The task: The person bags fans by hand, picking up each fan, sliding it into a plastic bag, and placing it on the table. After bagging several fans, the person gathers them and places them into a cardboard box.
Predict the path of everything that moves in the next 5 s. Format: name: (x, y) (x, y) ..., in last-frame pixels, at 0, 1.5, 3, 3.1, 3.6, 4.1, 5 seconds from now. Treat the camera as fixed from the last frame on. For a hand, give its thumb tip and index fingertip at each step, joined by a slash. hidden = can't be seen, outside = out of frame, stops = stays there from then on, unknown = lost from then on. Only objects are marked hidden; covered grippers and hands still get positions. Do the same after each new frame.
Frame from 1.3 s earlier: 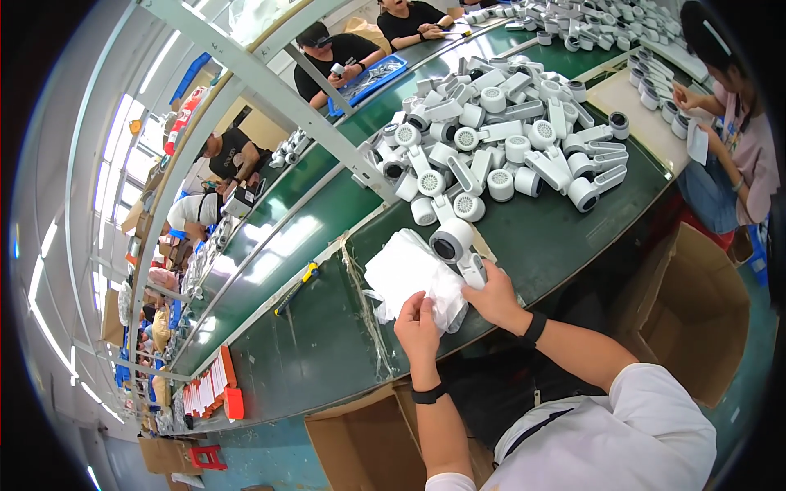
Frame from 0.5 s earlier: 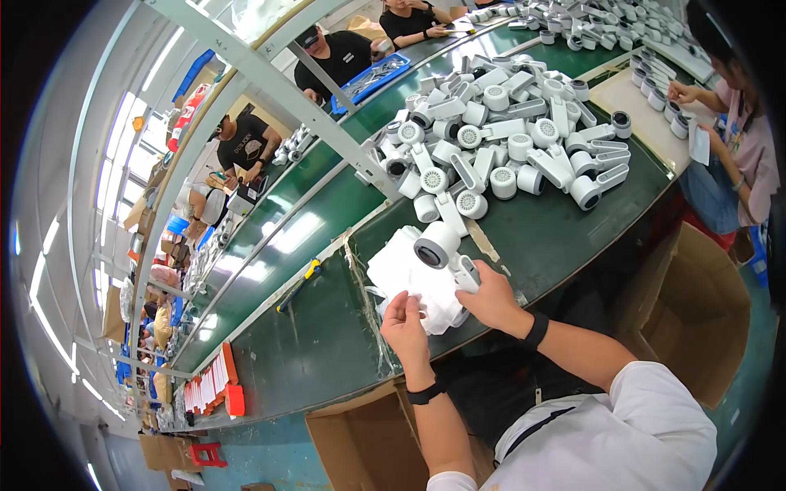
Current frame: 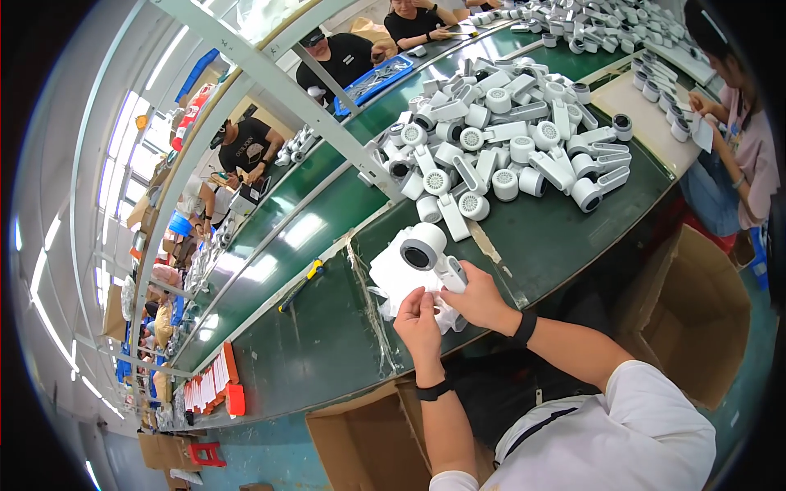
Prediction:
white handheld fan: (434, 257) (484, 302) (443, 304) (450, 305) (360, 331) (343, 336) (345, 336)
white handheld fan: (597, 189) (597, 189) (597, 189) (597, 189) (597, 189) (596, 192) (531, 260)
clear plastic bag: (419, 288) (429, 293) (445, 309) (452, 310) (360, 329) (343, 336) (345, 336)
left hand: (427, 293)/(424, 288) (424, 290)/(427, 287) (462, 328)/(454, 306) (462, 332)/(455, 309) (380, 348)/(372, 341) (355, 351)/(336, 355) (441, 304)/(438, 301)
right hand: (442, 291)/(449, 273) (500, 316)/(488, 285) (467, 307)/(457, 289) (473, 300)/(463, 288) (481, 332)/(475, 327) (609, 194)/(598, 171) (525, 297)/(527, 276)

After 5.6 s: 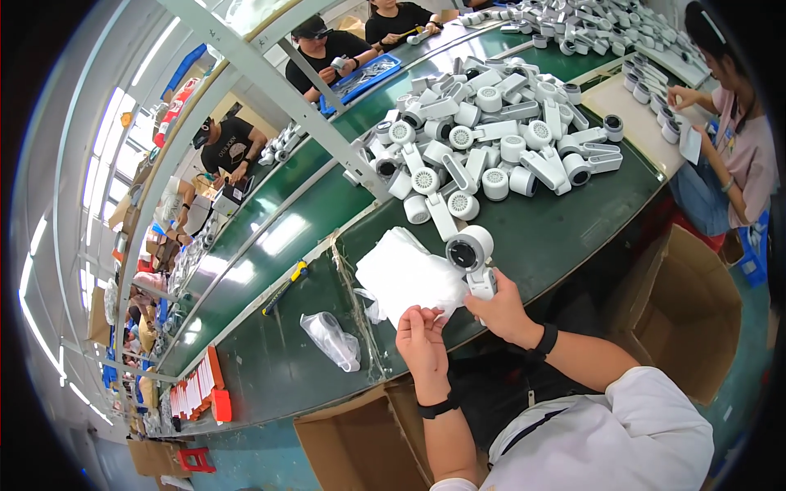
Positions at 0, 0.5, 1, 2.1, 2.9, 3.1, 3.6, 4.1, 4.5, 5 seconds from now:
white handheld fan: (474, 259) (474, 280) (486, 334) (450, 305) (309, 356) (317, 345) stops
white handheld fan: hidden hidden hidden hidden (510, 125) (510, 125) (556, 246) (565, 247) (514, 244) (495, 278)
clear plastic bag: (416, 284) (418, 290) (427, 288) (452, 310) (307, 354) (317, 345) stops
left hand: (415, 310)/(419, 302) (422, 303)/(420, 297) (441, 299)/(443, 293) (463, 332)/(457, 312) (320, 371)/(313, 373) (321, 361)/(305, 363) (437, 310)/(427, 301) (436, 308)/(429, 304) (425, 307)/(422, 303) (429, 308)/(427, 305)
right hand: (464, 298)/(470, 283) (471, 314)/(476, 295) (512, 340)/(488, 287) (467, 327)/(464, 292) (510, 292)/(505, 282) (544, 233)/(545, 220) (544, 220)/(541, 209) (558, 231)/(545, 232) (540, 260)/(535, 245) (512, 306)/(489, 288)

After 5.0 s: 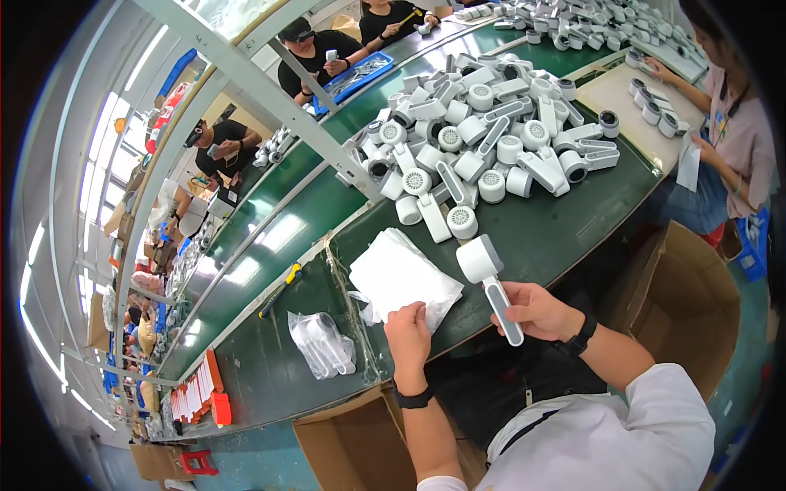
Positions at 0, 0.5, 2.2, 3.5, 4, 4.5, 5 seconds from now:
white handheld fan: (489, 280) (478, 290) (438, 314) (368, 352) (285, 370) (301, 353) (301, 353)
clear plastic bag: (408, 281) (406, 281) (414, 298) (375, 346) (282, 369) (301, 353) (301, 353)
left hand: (425, 309)/(423, 305) (429, 309)/(426, 306) (408, 308)/(408, 308) (394, 372)/(384, 345) (303, 381)/(287, 382) (372, 342)/(355, 333) (438, 322)/(428, 315)
right hand: (508, 307)/(485, 288) (486, 323)/(480, 294) (464, 323)/(443, 292) (443, 333)/(440, 328) (475, 285)/(473, 275) (543, 187)/(547, 162) (556, 198)/(553, 190)

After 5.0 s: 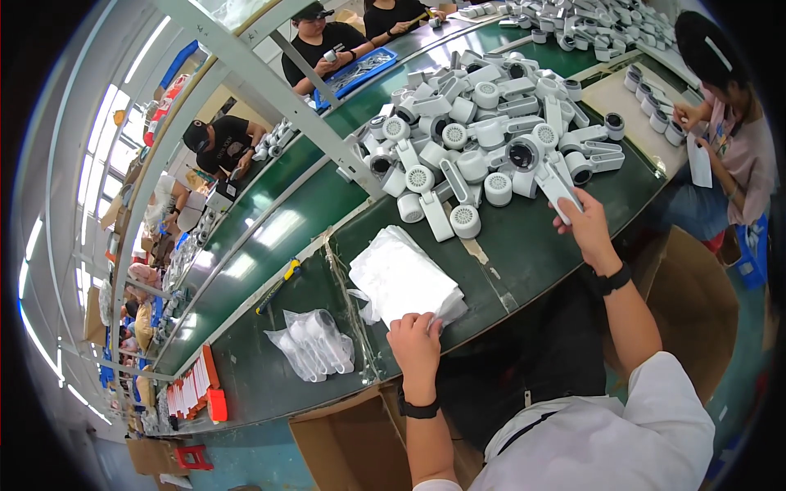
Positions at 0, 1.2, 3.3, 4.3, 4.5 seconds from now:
white handheld fan: (543, 173) (439, 262) (455, 299) (343, 358) (280, 377)
clear plastic bag: (408, 280) (401, 285) (422, 291) (354, 357) (280, 377)
left hand: (439, 321)/(430, 314) (421, 302)/(420, 302) (454, 310)/(450, 301) (366, 373)/(358, 356) (298, 391)/(291, 389)
right hand: (562, 200)/(559, 191) (434, 304)/(439, 286) (474, 321)/(467, 288) (451, 343)/(448, 340) (474, 340)/(469, 335)

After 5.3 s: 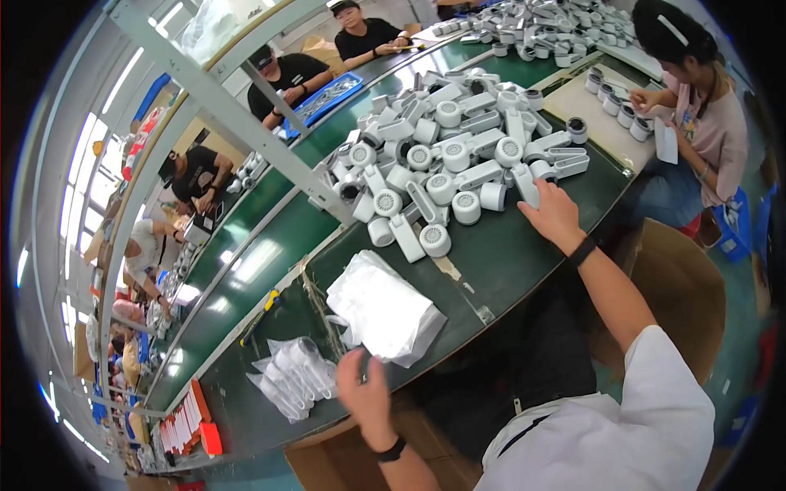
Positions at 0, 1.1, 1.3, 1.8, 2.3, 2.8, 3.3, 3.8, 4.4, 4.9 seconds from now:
white handheld fan: (521, 176) (516, 206) (484, 268) (413, 294) (416, 281) (421, 280) (450, 296) (439, 332) (413, 308) (397, 318)
clear plastic bag: (386, 308) (382, 302) (382, 302) (374, 305) (376, 305) (384, 308) (386, 304) (389, 304) (396, 311) (401, 321)
left hand: (371, 361)/(355, 355) (399, 334)/(396, 330) (406, 332)/(400, 328) (402, 329)/(397, 324) (401, 329)/(392, 323) (374, 330)/(370, 322) (401, 325)/(393, 317) (406, 335)/(400, 323) (425, 340)/(426, 323) (419, 343)/(407, 327)
right hand: (527, 206)/(538, 182) (514, 256)/(508, 220) (478, 320)/(468, 291) (411, 333)/(415, 312) (417, 315)/(423, 297) (431, 307)/(437, 285) (463, 314)/(461, 298) (458, 332)/(433, 297) (431, 318)/(428, 291) (424, 328)/(412, 304)

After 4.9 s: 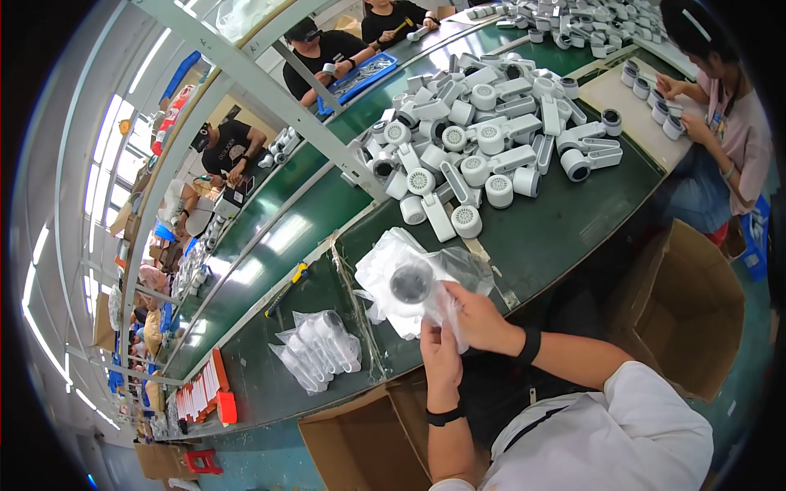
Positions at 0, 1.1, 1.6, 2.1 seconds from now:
white handheld fan: (425, 295) (292, 375) (295, 378) (286, 373)
clear plastic bag: (429, 298) (288, 375) (292, 377) (285, 372)
left hand: (444, 321)/(433, 305) (302, 386)/(289, 385) (309, 378)/(298, 388) (298, 375)/(290, 376)
right hand: (450, 307)/(440, 282) (497, 298)/(494, 295) (522, 267)/(520, 270) (520, 266)/(521, 270)

